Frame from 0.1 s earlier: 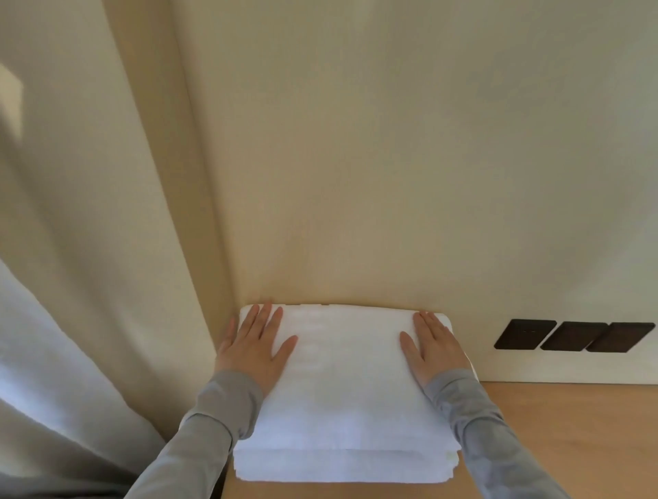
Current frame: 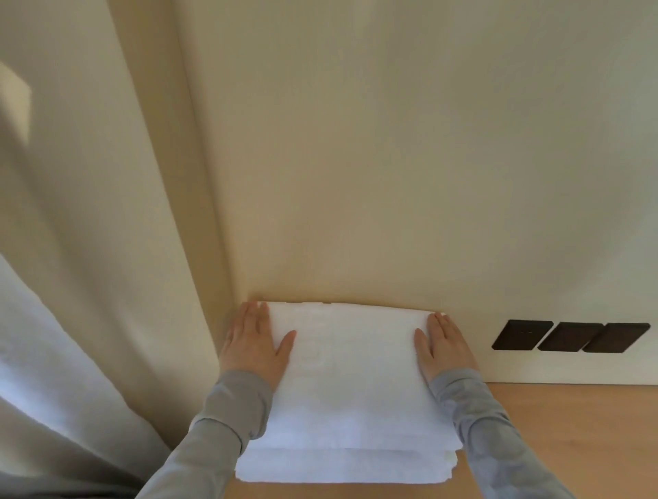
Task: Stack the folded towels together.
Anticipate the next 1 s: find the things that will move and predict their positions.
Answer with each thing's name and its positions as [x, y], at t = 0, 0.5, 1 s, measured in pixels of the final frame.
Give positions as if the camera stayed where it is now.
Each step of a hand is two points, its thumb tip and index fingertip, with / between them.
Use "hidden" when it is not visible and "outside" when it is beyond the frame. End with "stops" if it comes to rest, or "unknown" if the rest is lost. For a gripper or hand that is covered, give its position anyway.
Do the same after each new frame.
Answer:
left hand: [288, 327]/[262, 298] [336, 333]/[318, 299] [338, 336]/[327, 310]
right hand: [418, 331]/[432, 312] [381, 332]/[387, 305] [370, 336]/[374, 313]

